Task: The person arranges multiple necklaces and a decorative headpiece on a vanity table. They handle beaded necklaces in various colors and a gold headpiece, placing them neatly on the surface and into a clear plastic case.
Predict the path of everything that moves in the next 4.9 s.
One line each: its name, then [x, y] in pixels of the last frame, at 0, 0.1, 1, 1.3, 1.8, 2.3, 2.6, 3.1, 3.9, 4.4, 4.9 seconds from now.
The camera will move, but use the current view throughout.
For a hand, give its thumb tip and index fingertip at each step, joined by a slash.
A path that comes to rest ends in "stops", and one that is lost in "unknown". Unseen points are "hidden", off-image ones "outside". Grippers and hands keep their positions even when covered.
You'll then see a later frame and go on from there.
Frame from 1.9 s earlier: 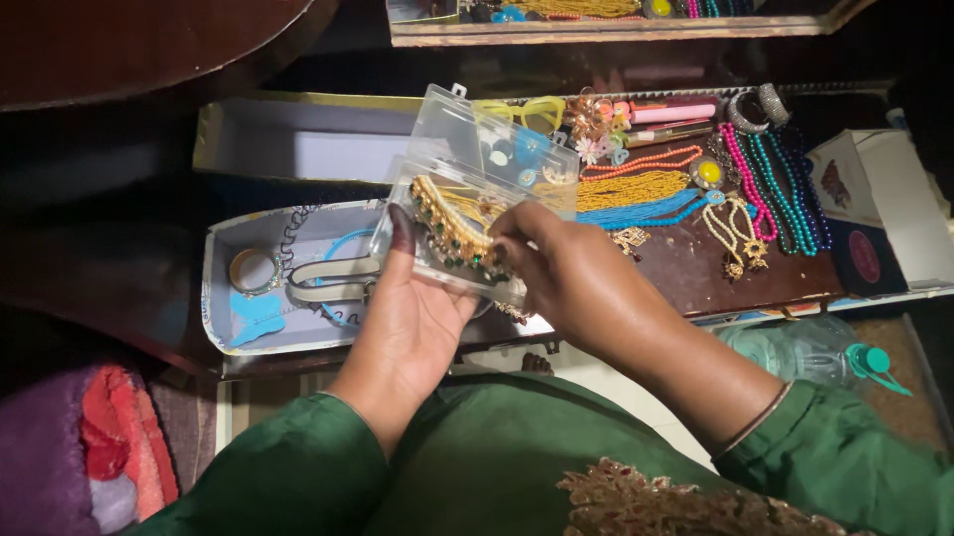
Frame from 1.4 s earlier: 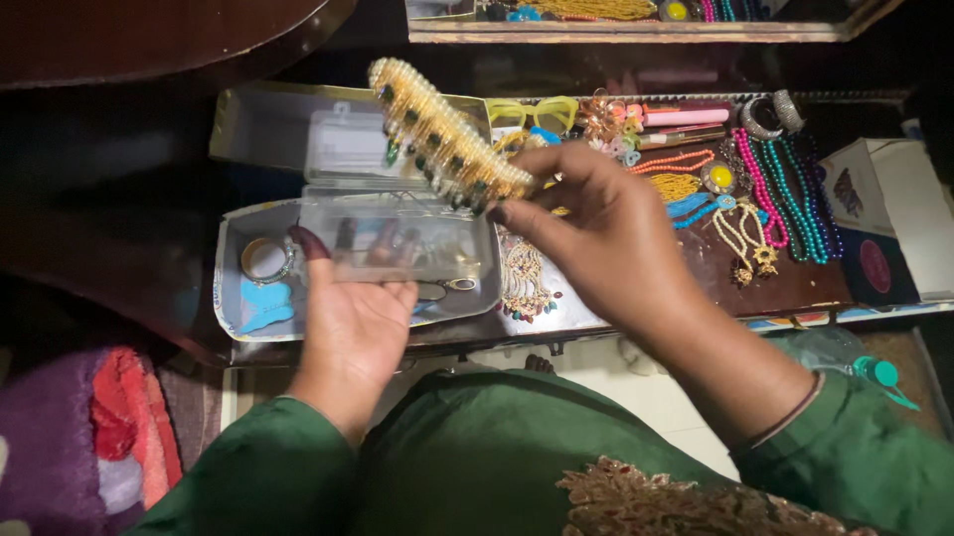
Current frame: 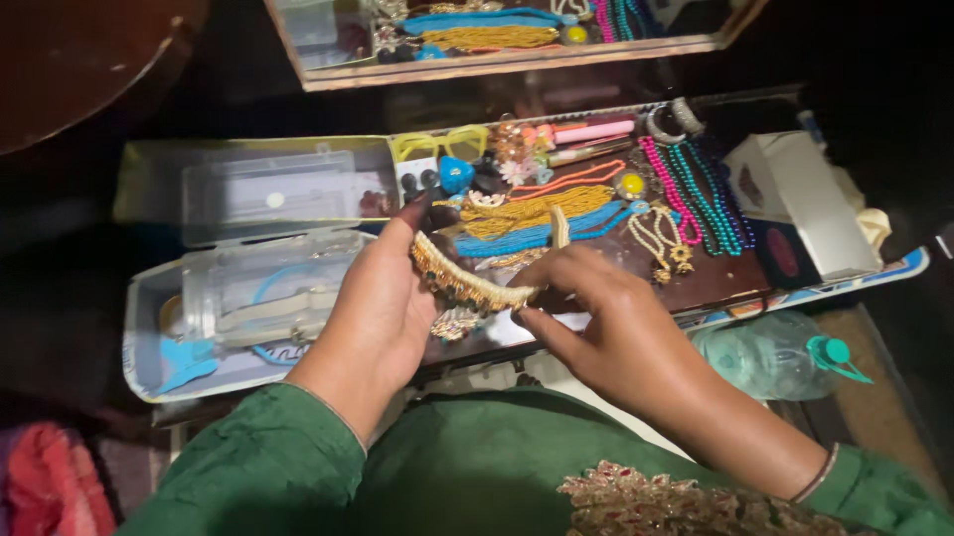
gold and pearl necklace with green drops: [465, 284] [487, 311] [672, 304] [690, 303] [687, 306] [630, 220] [592, 273] [569, 311] [588, 312] stops
left hand: [417, 197]/[453, 203] [445, 202]/[475, 216] [640, 172]/[652, 196] [620, 138]/[630, 167] [597, 163]/[615, 183] [536, 170]/[551, 164] [517, 245]/[520, 232] [506, 277]/[490, 279] [551, 320]/[563, 305] [549, 319]/[564, 303] [550, 330]/[557, 301]
right hand: [525, 317]/[516, 287] [550, 328]/[529, 295] [726, 159]/[704, 181] [744, 168]/[719, 125] [728, 193]/[672, 225] [705, 141]/[691, 143] [644, 214]/[642, 211] [607, 257]/[617, 249] [620, 312]/[608, 304] [615, 314]/[586, 298] [622, 317]/[597, 290]

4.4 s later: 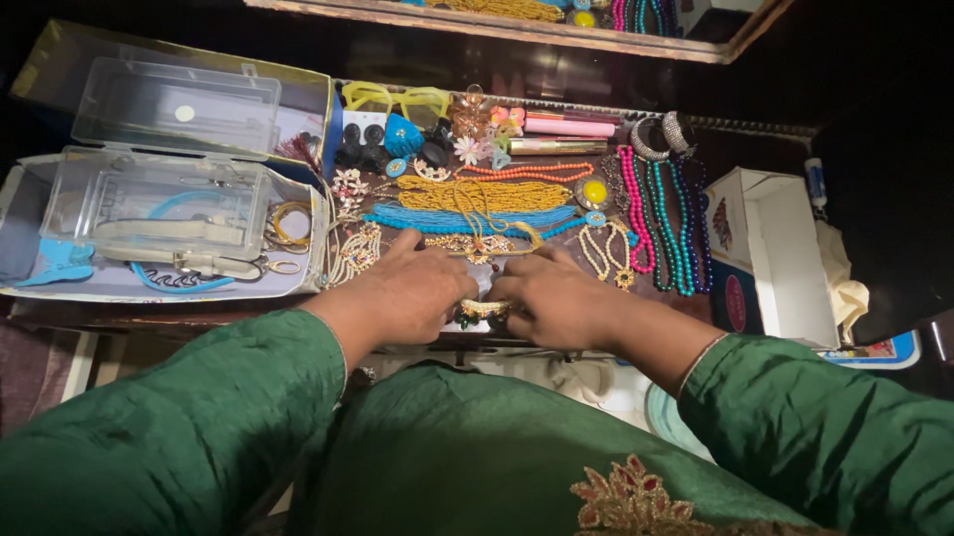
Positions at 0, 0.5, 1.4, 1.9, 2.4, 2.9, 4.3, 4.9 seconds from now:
gold and pearl necklace with green drops: [481, 311] [484, 315] [493, 314] [495, 314] [501, 315] [497, 322] [478, 318] [487, 307]
left hand: [443, 313]/[467, 300] [442, 324]/[460, 296] [456, 317]/[470, 309] [457, 322]/[476, 315] [470, 323]/[477, 320] [456, 309]/[466, 294] [410, 316]/[439, 282] [423, 298]/[440, 276]
right hand: [512, 324]/[490, 301] [520, 330]/[504, 295] [537, 312]/[515, 293] [550, 316]/[515, 295] [552, 322]/[514, 298] [592, 300]/[562, 266] [545, 305]/[522, 284] [543, 292]/[526, 286]

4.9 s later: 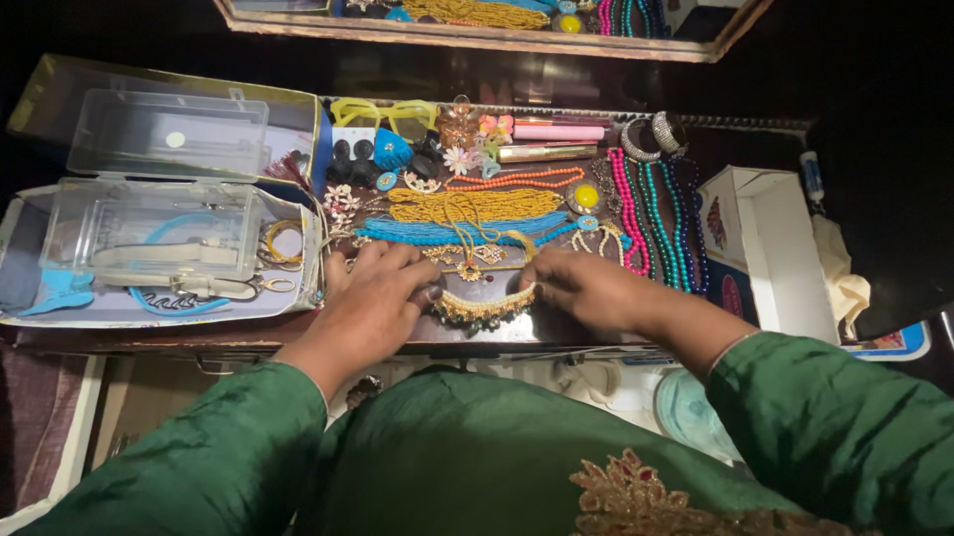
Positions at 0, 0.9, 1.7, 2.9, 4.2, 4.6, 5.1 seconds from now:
gold and pearl necklace with green drops: [483, 310] [481, 297] [471, 289] [472, 315] [474, 303] stops
left hand: [419, 303]/[436, 281] [415, 295]/[431, 265] [413, 275]/[406, 265] [408, 314]/[408, 298] [402, 336]/[394, 281] [470, 366]/[467, 287] [458, 370]/[472, 293]
right hand: [539, 293]/[521, 287] [540, 285]/[520, 274] [526, 272]/[525, 263] [537, 298]/[528, 289] [563, 299]/[543, 269] [527, 332]/[504, 277] [509, 310]/[498, 256]

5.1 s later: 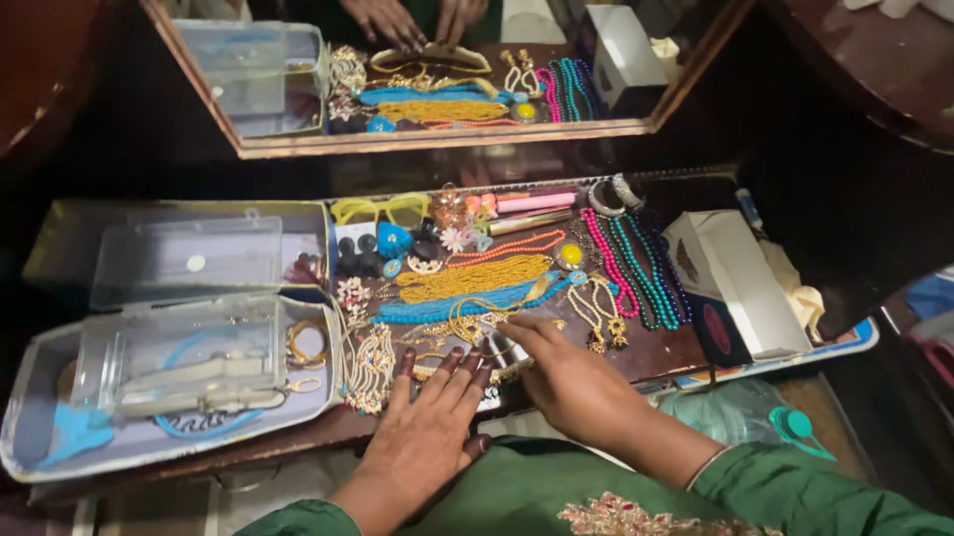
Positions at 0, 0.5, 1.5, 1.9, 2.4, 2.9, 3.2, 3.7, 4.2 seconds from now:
gold and pearl necklace with green drops: [493, 378] [489, 375] [477, 392] stops
left hand: [484, 444]/[484, 364] [448, 397]/[474, 359] [428, 394]/[450, 382] [418, 396]/[433, 390] [412, 394]/[435, 386] [410, 388]/[434, 383] [408, 398]/[434, 387] [410, 396]/[433, 385] [414, 393]/[435, 385]
right hand: [527, 376]/[506, 326] [523, 389]/[510, 346] [527, 380]/[519, 359] [527, 385]/[521, 360] [523, 393]/[522, 364] [524, 397]/[522, 359] [520, 389]/[522, 350] [516, 397]/[520, 350] [521, 399]/[523, 347]

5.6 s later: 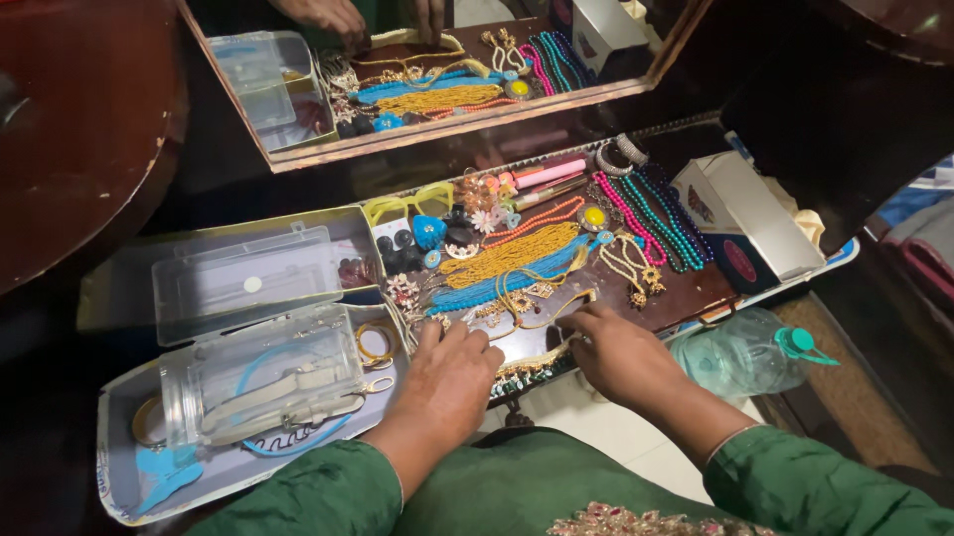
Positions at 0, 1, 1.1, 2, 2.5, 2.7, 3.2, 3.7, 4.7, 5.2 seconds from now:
gold and pearl necklace with green drops: [522, 368] [530, 370] [531, 367] [558, 354] [557, 359] [555, 367] [551, 363] stops
left hand: [470, 383]/[488, 368] [483, 392]/[491, 371] [485, 391]/[492, 365] [557, 296]/[555, 258] [548, 314]/[548, 297] [539, 313]/[540, 297] [503, 322]/[501, 296] [490, 332]/[484, 317] [502, 330]/[500, 301] [509, 344]/[507, 310]
right hand: [575, 346]/[561, 322] [580, 332]/[563, 314] [580, 315]/[564, 298] [574, 273]/[571, 264] [574, 297]/[574, 286] [576, 295]/[575, 286] [588, 293]/[589, 285] [593, 284]/[591, 273] [610, 297]/[591, 294] [603, 294]/[584, 293]

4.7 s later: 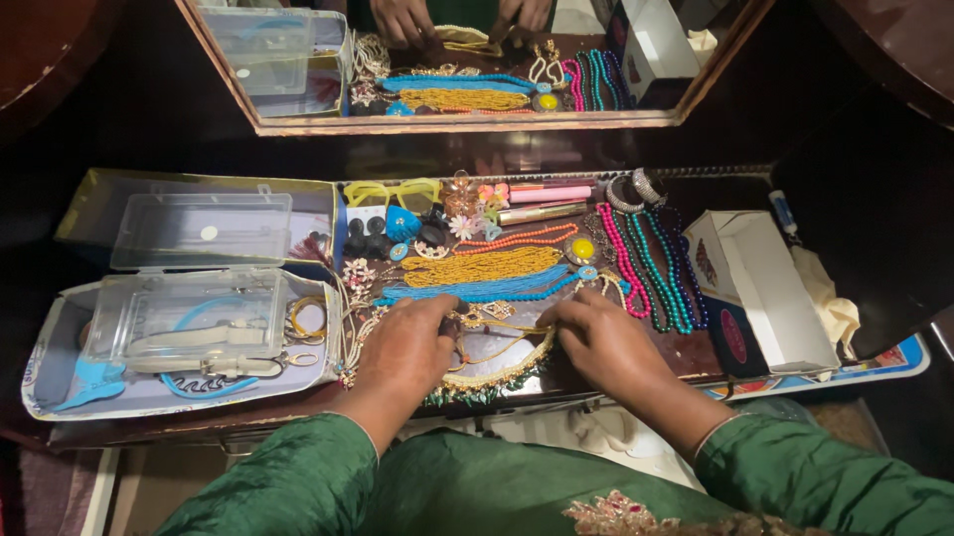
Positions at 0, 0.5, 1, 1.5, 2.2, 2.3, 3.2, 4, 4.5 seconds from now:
gold and pearl necklace with green drops: [481, 383] [481, 380] [480, 383] [484, 384] [482, 378] [485, 377] [464, 369] [449, 379] [448, 372]
left hand: [443, 336]/[452, 307] [446, 351]/[456, 318] [449, 360]/[452, 330] [450, 372]/[452, 349] [457, 371]/[461, 358] [455, 378]/[459, 358] [414, 356]/[431, 333] [376, 385]/[408, 351] [402, 366]/[414, 358]
right hand: [564, 332]/[547, 324] [559, 327]/[541, 321] [553, 329]/[541, 316] [551, 326]/[541, 315] [546, 320]/[540, 320] [547, 321]/[540, 322] [566, 335]/[545, 318] [558, 335]/[537, 311] [514, 370]/[519, 354]

